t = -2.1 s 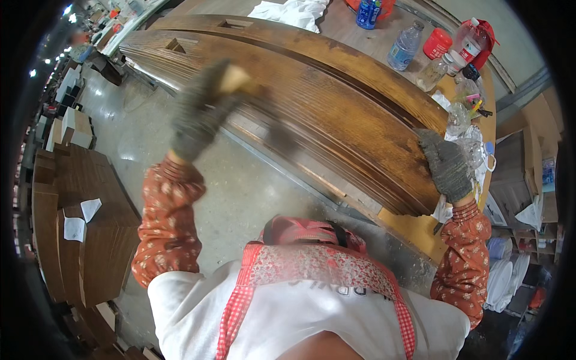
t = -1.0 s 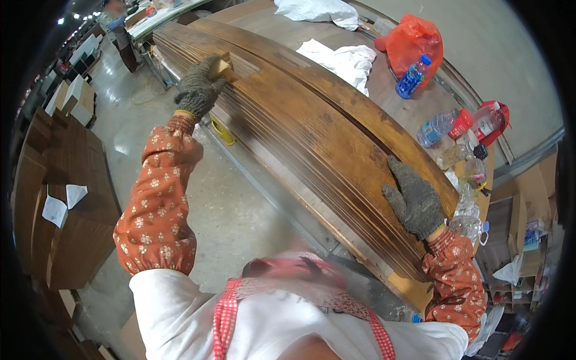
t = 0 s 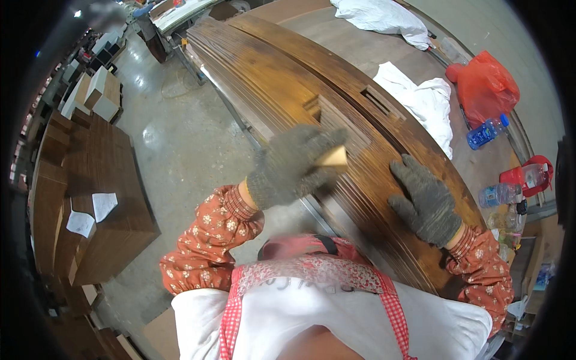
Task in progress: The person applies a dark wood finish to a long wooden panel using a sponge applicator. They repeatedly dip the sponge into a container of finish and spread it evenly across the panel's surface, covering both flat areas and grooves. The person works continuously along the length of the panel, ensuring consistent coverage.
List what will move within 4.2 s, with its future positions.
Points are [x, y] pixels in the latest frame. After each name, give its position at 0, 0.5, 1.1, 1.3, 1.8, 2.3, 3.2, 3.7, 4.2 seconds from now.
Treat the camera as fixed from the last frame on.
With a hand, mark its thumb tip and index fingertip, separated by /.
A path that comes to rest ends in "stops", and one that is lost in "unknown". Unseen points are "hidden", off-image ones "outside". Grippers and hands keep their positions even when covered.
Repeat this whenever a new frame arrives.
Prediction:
yellow sponge block: [333, 157] [242, 76] [202, 50] [255, 79] [185, 43] [200, 46] [193, 38] [188, 37] [199, 39]
left hand: [334, 171]/[342, 131] [241, 88]/[241, 59] [202, 51]/[200, 35] [247, 88]/[254, 58] [188, 45]/[186, 30] [198, 49]/[199, 34] [191, 39]/[189, 27] [185, 36]/[186, 28] [190, 45]/[201, 20]
right hand: [398, 198]/[401, 166] [388, 172]/[398, 147] [341, 125]/[346, 102] [346, 129]/[351, 105] [341, 125]/[345, 101] [278, 93]/[287, 67] [316, 82]/[330, 81] [314, 84]/[328, 85] [180, 42]/[196, 20]

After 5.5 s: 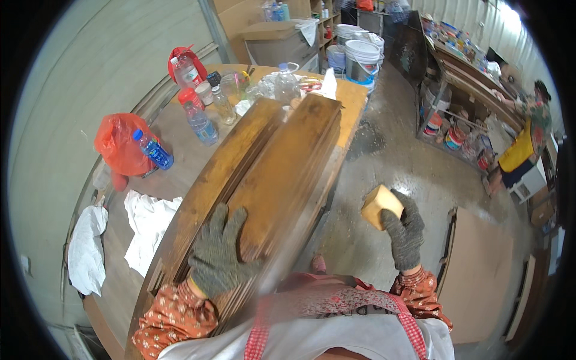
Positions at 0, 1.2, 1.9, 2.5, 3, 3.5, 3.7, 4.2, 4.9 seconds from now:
yellow sponge block: [382, 206] [275, 107] [275, 107] hidden hidden hidden hidden hidden hidden
tan stained rag: hidden [297, 114] [311, 102] [295, 104] [289, 105] [289, 102] [289, 122] [278, 127] [249, 178]
left hand: [257, 265]/[237, 213] [265, 264]/[227, 218] [318, 163]/[290, 123] [320, 156]/[297, 123] [320, 154]/[295, 121] [234, 225]/[204, 215] [216, 269]/[189, 270] [187, 337]/[175, 324] [181, 339]/[176, 337]
right hand: [383, 213]/[394, 192] [302, 119]/[293, 112] [315, 119]/[309, 112] [302, 109]/[290, 102] [298, 104]/[291, 99] [299, 99]/[280, 93] [289, 123]/[277, 123] [274, 129]/[277, 135] [254, 169]/[253, 176]

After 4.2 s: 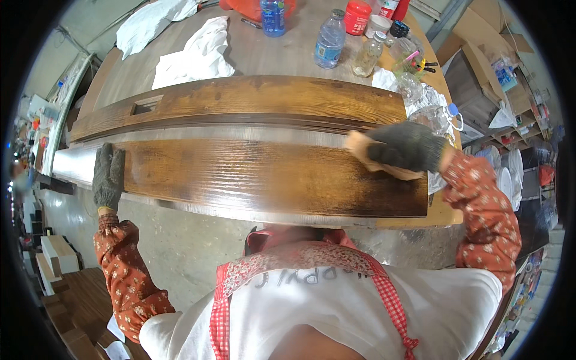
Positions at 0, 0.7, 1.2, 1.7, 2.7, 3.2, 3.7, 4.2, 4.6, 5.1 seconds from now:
tan stained rag: [371, 153] [287, 146] [341, 148] [145, 136] [106, 126] [96, 138] [83, 139] [68, 141] [56, 155] [56, 168]
left hand: [120, 162]/[123, 146] [114, 159]/[115, 152] [109, 161]/[108, 154] [118, 154]/[116, 147] [134, 159]/[120, 147] [88, 166]/[84, 161] [76, 169]/[72, 162] [71, 172]/[68, 161] stops
right hand: [363, 151]/[362, 153] [296, 149]/[295, 146] [345, 155]/[351, 146] [153, 139]/[155, 136] [106, 127]/[118, 118] [93, 140]/[105, 135] [83, 142]/[86, 137] [70, 140]/[72, 139] [53, 158]/[57, 149] [56, 176]/[57, 166]

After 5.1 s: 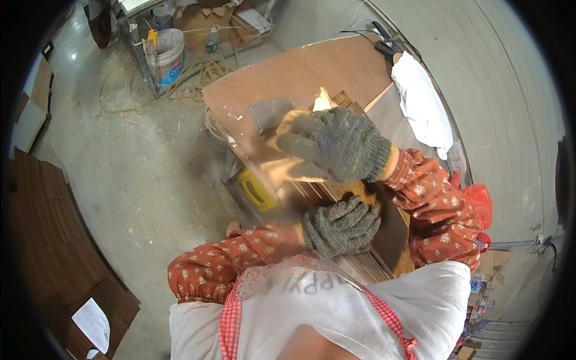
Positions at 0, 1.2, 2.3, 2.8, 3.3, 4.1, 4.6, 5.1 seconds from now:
tan stained rag: [297, 139] [394, 244] [340, 172] [324, 155] [313, 133] [359, 208] [364, 221] [386, 253]
left hand: [359, 241]/[371, 222] [321, 136]/[334, 126] [324, 129]/[338, 132] [333, 144]/[348, 146] [329, 144]/[340, 144] [311, 110]/[321, 113] [301, 106]/[310, 108] [354, 232]/[377, 214]
right hand: [288, 162]/[290, 133] [375, 249]/[389, 240] [304, 186]/[316, 163] [290, 170]/[302, 146] [271, 145]/[293, 125] [334, 199]/[350, 195] [338, 209]/[357, 209] [386, 257]/[396, 259]

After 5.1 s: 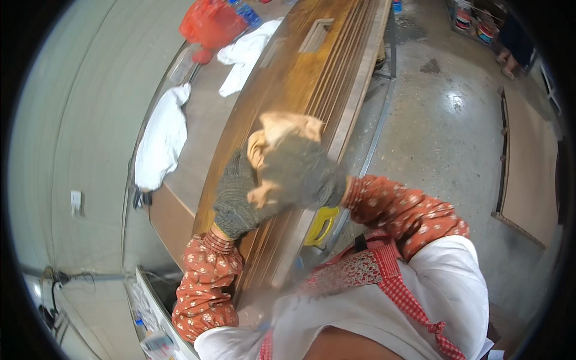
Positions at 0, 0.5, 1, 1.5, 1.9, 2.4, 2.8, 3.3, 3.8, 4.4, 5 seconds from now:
tan stained rag: [279, 144] [330, 41] [349, 11] [350, 4] outside outside outside outside outside outside outside
left hand: [270, 209]/[250, 171] [281, 198]/[254, 145] [282, 190]/[253, 138] [340, 66]/[319, 27] [345, 56]/[323, 22] [352, 37]/[329, 8] [351, 31]/[336, 3] [333, 19]/[322, 10] [327, 11]/[313, 6] [324, 13]/[314, 3] [309, 35]/[289, 28]
right hand: [285, 141]/[282, 122] [319, 68]/[315, 54] [340, 29]/[337, 15] [346, 16]/[341, 14] [351, 8]/[348, 4] outside outside outside outside outside outside

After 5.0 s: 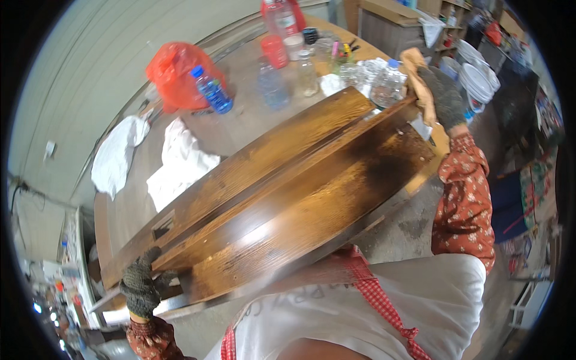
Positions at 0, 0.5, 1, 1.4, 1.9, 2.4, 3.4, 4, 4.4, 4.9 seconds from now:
tan stained rag: [418, 83] [407, 62] [376, 97] [408, 60] [420, 164] [344, 220] [426, 118] [429, 133] [407, 63] [342, 95]
notched stained wooden plank: [288, 178] [259, 164] [260, 173] [276, 168] [274, 160] [271, 151] [342, 135] [317, 130] [298, 145] [297, 143]
left hand: [170, 275]/[156, 253] [141, 243]/[138, 228] [159, 233]/[157, 200] [182, 250]/[169, 198] [181, 251]/[168, 200] [183, 244]/[168, 200] [381, 241]/[369, 176] [288, 186]/[272, 137] [284, 179]/[262, 131] [282, 91]/[269, 81]
right hand: [425, 86]/[419, 67] [411, 55]/[408, 50] [373, 89]/[383, 82] [412, 51]/[424, 52] [425, 168]/[431, 139] [322, 250]/[329, 223] [430, 112]/[427, 94] [433, 126]/[432, 115] [413, 56]/[408, 42] [347, 75]/[334, 80]

